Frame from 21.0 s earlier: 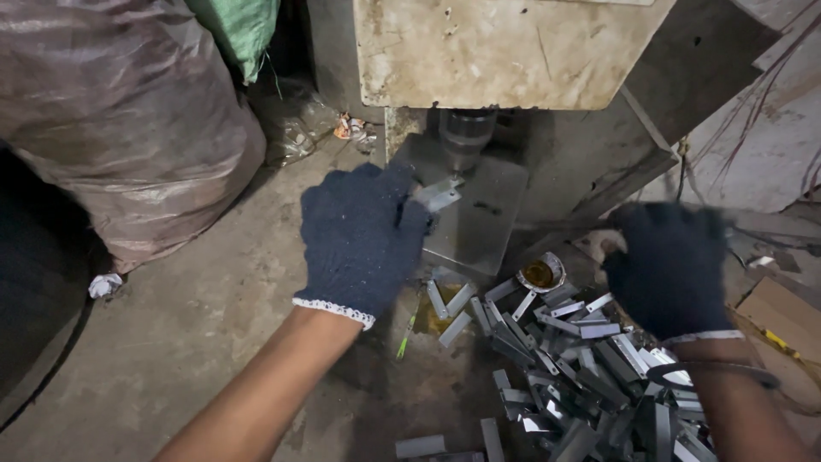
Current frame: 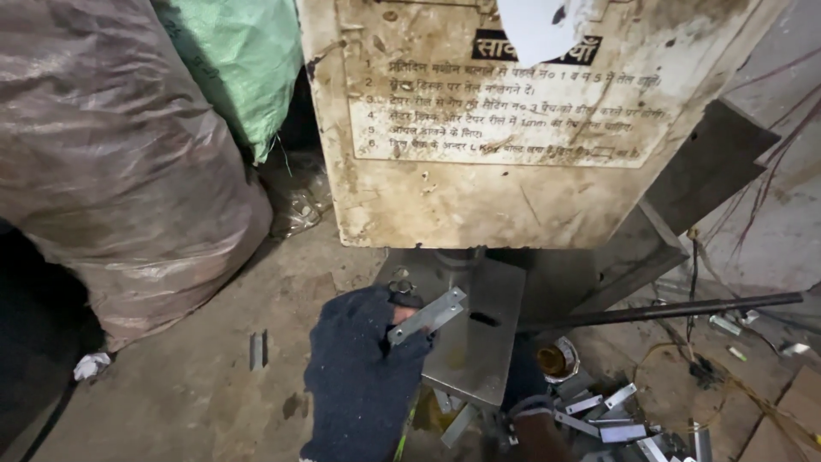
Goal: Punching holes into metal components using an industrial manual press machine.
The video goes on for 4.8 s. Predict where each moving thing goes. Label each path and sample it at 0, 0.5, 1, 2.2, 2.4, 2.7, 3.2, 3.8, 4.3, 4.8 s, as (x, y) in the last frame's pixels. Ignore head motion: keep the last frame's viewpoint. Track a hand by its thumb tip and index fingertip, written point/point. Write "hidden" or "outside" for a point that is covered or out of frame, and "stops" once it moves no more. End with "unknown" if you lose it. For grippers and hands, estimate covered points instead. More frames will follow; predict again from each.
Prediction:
long dark metal press lever: (667, 312) (667, 312) (667, 312) (589, 356) (589, 358) (591, 358) (595, 354) (651, 326) stops
small silver metal channel piece: (427, 317) (432, 319) (428, 317) (426, 299) (430, 299) (431, 298) (429, 300) (424, 304) (418, 309) (430, 307)
left hand: (426, 337)/(406, 321) (430, 340)/(412, 321) (426, 337)/(406, 318) (411, 309)/(400, 290) (412, 304)/(400, 288) (415, 302)/(403, 288) (417, 304)/(404, 287) (426, 312)/(403, 294) (409, 336)/(402, 281) (416, 331)/(412, 298)

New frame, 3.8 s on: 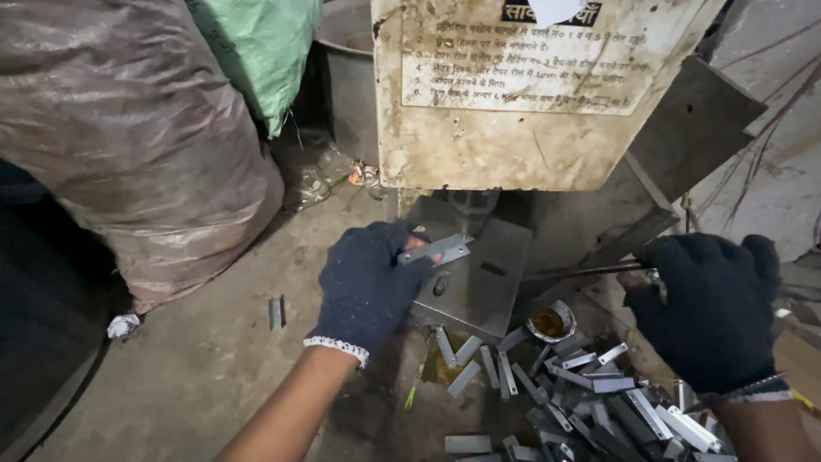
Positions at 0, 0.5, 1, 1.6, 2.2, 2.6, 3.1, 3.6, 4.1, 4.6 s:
long dark metal press lever: (635, 267) (632, 267) (633, 266) (599, 296) (575, 313) (571, 312) (571, 311) (570, 315) (622, 293) (633, 265)
left hand: (437, 257)/(415, 243) (423, 274)/(415, 228) (429, 271)/(424, 245) (432, 254)/(421, 224) (433, 250)/(424, 225) (432, 244)/(424, 218) (429, 250)/(423, 224) (432, 251)/(425, 230) (431, 253)/(424, 233) (429, 256)/(421, 237)
right hand: (634, 290)/(648, 266) (634, 297)/(642, 267) (627, 296)/(637, 261) (591, 326)/(611, 298) (567, 348)/(583, 313) (563, 345)/(578, 311) (569, 348)/(581, 310) (564, 345)/(575, 312) (624, 308)/(633, 300) (648, 293)/(654, 265)

